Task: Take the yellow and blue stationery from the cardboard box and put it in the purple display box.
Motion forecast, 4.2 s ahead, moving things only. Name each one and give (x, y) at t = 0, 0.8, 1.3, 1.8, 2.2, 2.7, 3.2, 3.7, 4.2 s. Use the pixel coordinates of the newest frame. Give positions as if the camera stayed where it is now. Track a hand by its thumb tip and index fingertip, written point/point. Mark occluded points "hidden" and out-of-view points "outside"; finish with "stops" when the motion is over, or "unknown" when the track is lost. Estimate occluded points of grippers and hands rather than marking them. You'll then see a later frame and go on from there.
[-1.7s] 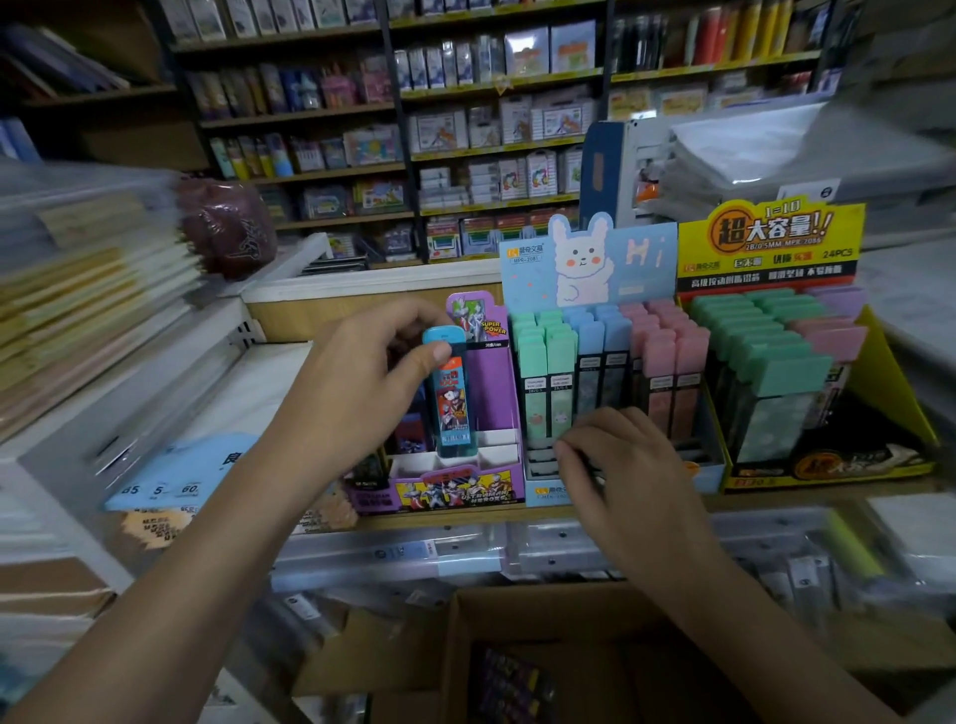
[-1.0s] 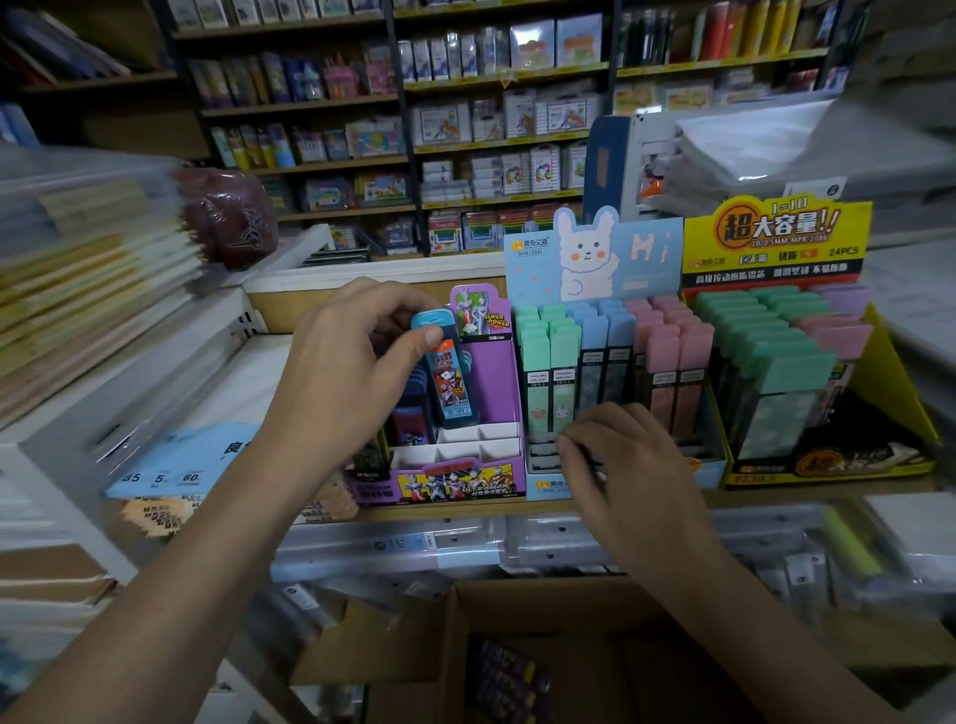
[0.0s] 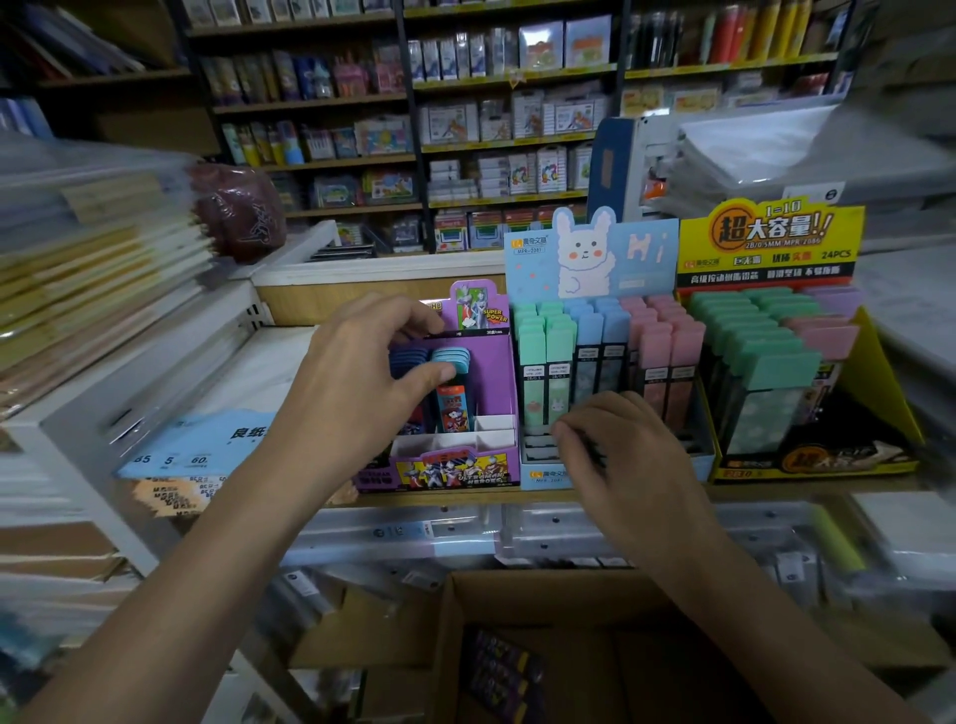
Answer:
bunch of purple pencil lead cases: (502, 673) (528, 693) (508, 674) (523, 682) (544, 693) (548, 647) (518, 566) (379, 468) (251, 312)
purple pencil lead case: hidden hidden hidden hidden hidden hidden hidden (514, 429) (496, 347)
left hand: (451, 367)/(441, 332) (516, 690)/(511, 659) (527, 712)/(513, 688) outside/(526, 691) (544, 723)/(549, 708) (542, 634)/(553, 633) (508, 552)/(527, 544) (395, 450)/(419, 442) (293, 325)/(309, 328)
right hand: (565, 431)/(562, 437) (564, 641)/(552, 647) (538, 679)/(522, 630) outside/(523, 705) outside/(554, 718) (567, 701)/(552, 643) (523, 634)/(528, 547) (549, 463)/(534, 426) (509, 341)/(516, 319)

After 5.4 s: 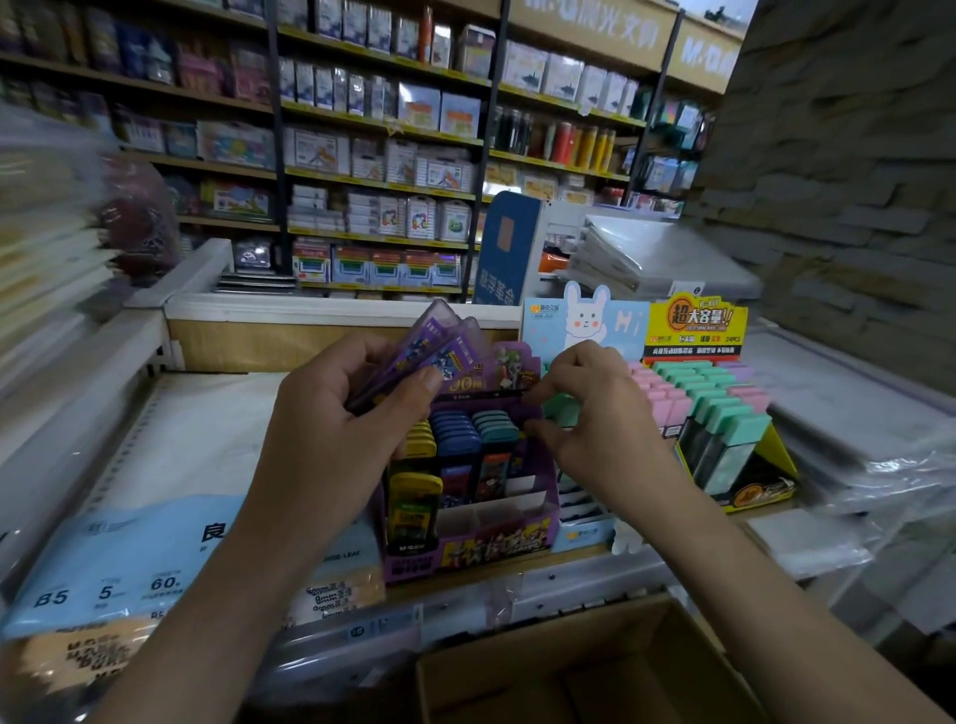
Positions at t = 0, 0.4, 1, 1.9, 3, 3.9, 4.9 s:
bunch of purple pencil lead cases: (421, 360) (420, 365) (453, 379) (519, 385) (427, 348) (453, 344) (544, 398)
purple pencil lead case: hidden hidden hidden (556, 387) (532, 425) (527, 446) hidden
left hand: (429, 372)/(430, 363) (439, 376)/(429, 360) (483, 402)/(453, 357) (562, 382)/(563, 342) (444, 328)/(454, 343) (480, 332)/(482, 306) (548, 393)/(562, 356)
right hand: (534, 431)/(532, 406) (547, 376)/(541, 368) (514, 404)/(518, 346) (568, 337)/(568, 341) (545, 396)/(538, 372) (583, 418)/(584, 410) (606, 494)/(600, 490)

